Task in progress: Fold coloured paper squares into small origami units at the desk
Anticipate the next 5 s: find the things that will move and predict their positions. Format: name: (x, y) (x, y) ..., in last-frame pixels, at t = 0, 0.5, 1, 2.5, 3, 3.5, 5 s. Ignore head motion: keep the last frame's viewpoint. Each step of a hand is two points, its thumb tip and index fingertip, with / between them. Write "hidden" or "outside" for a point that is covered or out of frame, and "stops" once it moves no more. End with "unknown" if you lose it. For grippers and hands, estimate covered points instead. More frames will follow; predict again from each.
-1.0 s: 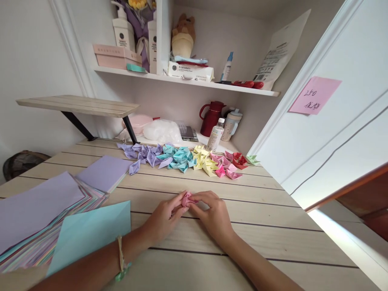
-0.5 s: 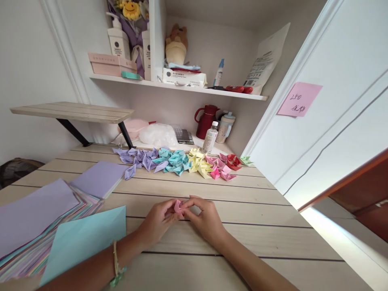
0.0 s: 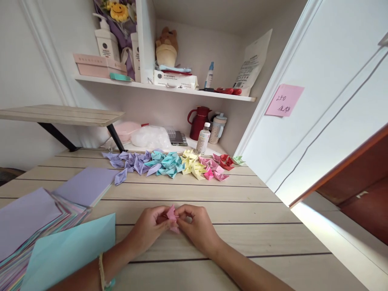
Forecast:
pink folded origami unit: (172, 217) (167, 203) (168, 215) hidden hidden hidden hidden
lavender origami paper square: (23, 218) (23, 218) (23, 218) (23, 218) (17, 253) (154, 192) (161, 188)
left hand: (177, 222)/(177, 222) (170, 205)/(173, 202) (164, 199)/(164, 207) unknown
right hand: (176, 219)/(171, 220) (177, 216)/(177, 203) (177, 211)/(179, 219) (117, 215)/(110, 202) (39, 256)/(37, 262) (173, 194)/(160, 196) (174, 208)/(169, 193)

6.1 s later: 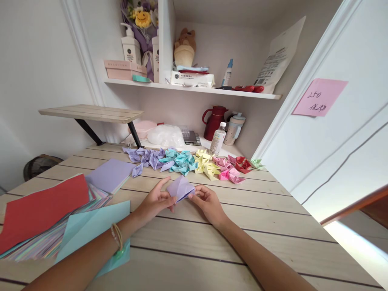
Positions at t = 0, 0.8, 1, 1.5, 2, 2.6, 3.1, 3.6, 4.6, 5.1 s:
lavender origami paper square: (181, 189) (180, 192) (176, 189) (181, 190) (179, 189) (182, 196) (184, 204) (186, 207) (186, 214) (189, 209)
left hand: (176, 197)/(173, 179) (178, 198)/(179, 202) (175, 192)/(177, 195) (178, 204)/(179, 191) (176, 194)/(172, 184) (176, 198)/(176, 200) (177, 200)/(177, 203) (177, 195)/(179, 201) (179, 203)/(180, 201) (180, 211)/(183, 198)
right hand: (190, 196)/(191, 195) (187, 201)/(185, 194) (185, 204)/(186, 183) (185, 205)/(182, 201) (190, 195)/(188, 187) (187, 201)/(187, 202) (188, 200)/(186, 205) (187, 204)/(181, 198) (186, 207)/(182, 202) (189, 203)/(185, 196)

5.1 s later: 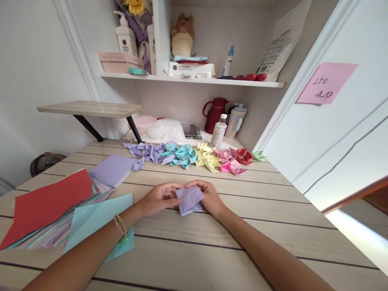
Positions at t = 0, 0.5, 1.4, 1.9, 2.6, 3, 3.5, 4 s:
left hand: (181, 202)/(184, 190) (182, 206)/(185, 193) (182, 204)/(185, 191) (183, 205)/(185, 193) (184, 202)/(187, 196) stops
right hand: (190, 194)/(186, 188) (190, 200)/(184, 193) (188, 198)/(184, 191) (189, 200)/(184, 194) (190, 202)/(183, 196) (190, 203)/(183, 196) (192, 204)/(183, 198) (193, 205)/(183, 198)

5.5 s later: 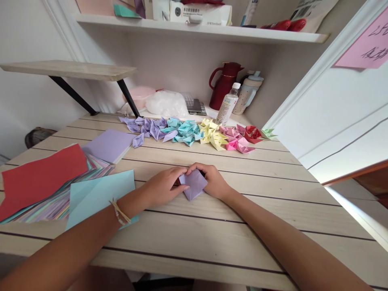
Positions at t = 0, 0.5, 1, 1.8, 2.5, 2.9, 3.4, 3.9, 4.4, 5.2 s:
lavender origami paper square: (194, 184) (195, 184) (188, 178) (187, 168) (190, 166) (190, 166) (187, 163) (185, 170) (184, 168) (185, 173)
left hand: (187, 187)/(191, 176) (189, 186)/(191, 177) (181, 165)/(183, 166) (180, 161)/(183, 161) (181, 164)/(179, 161) (184, 171)/(185, 163) (182, 164)/(183, 165) (183, 168)/(183, 171) (183, 168)/(182, 169) (185, 173)/(185, 172)
right hand: (196, 182)/(187, 176) (194, 181)/(188, 177) (191, 182)/(188, 170) (195, 168)/(194, 164) (198, 162)/(194, 155) (198, 163)/(196, 154) (196, 164)/(191, 161) (195, 164)/(193, 160) (193, 166)/(189, 171) (192, 171)/(188, 175)

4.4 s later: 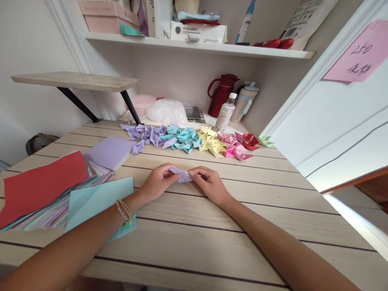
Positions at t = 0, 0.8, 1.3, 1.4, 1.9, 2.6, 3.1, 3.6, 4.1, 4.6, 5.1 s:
lavender origami paper square: (182, 175) (184, 180) (182, 186) (182, 187) (181, 191) (183, 194) (183, 196) (183, 191) (182, 186) (182, 187) (185, 192)
left hand: (181, 176)/(181, 176) (183, 181)/(184, 179) (186, 189)/(184, 188) (185, 190)/(184, 188) (184, 194)/(184, 191) (178, 197)/(183, 192) (184, 202)/(183, 191) (181, 193)/(184, 189) (184, 189)/(182, 189) (184, 190)/(184, 189) (185, 195)/(187, 189)
right hand: (191, 174)/(188, 179) (191, 179)/(186, 182) (188, 183)/(186, 186) (188, 183)/(186, 186) (188, 185)/(186, 187) (187, 186)/(186, 187) (187, 187)/(185, 188) (188, 184)/(185, 187) stops

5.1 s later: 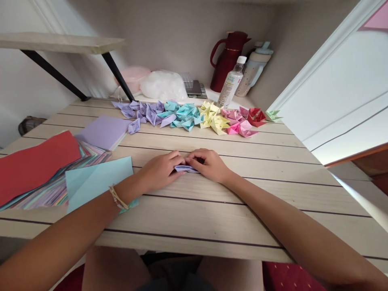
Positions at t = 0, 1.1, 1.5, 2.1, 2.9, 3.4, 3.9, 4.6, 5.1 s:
lavender origami paper square: (186, 169) (189, 166) (189, 167) (192, 170) (195, 172) (194, 172) (195, 173) (198, 178) (199, 178)
left hand: (185, 172)/(188, 166) (187, 164)/(182, 166) (187, 166)/(182, 167) (188, 170)/(184, 171) (187, 175)/(183, 173) (187, 175)/(184, 172) (187, 176)/(186, 171) (188, 180)/(190, 173) (187, 176)/(187, 175)

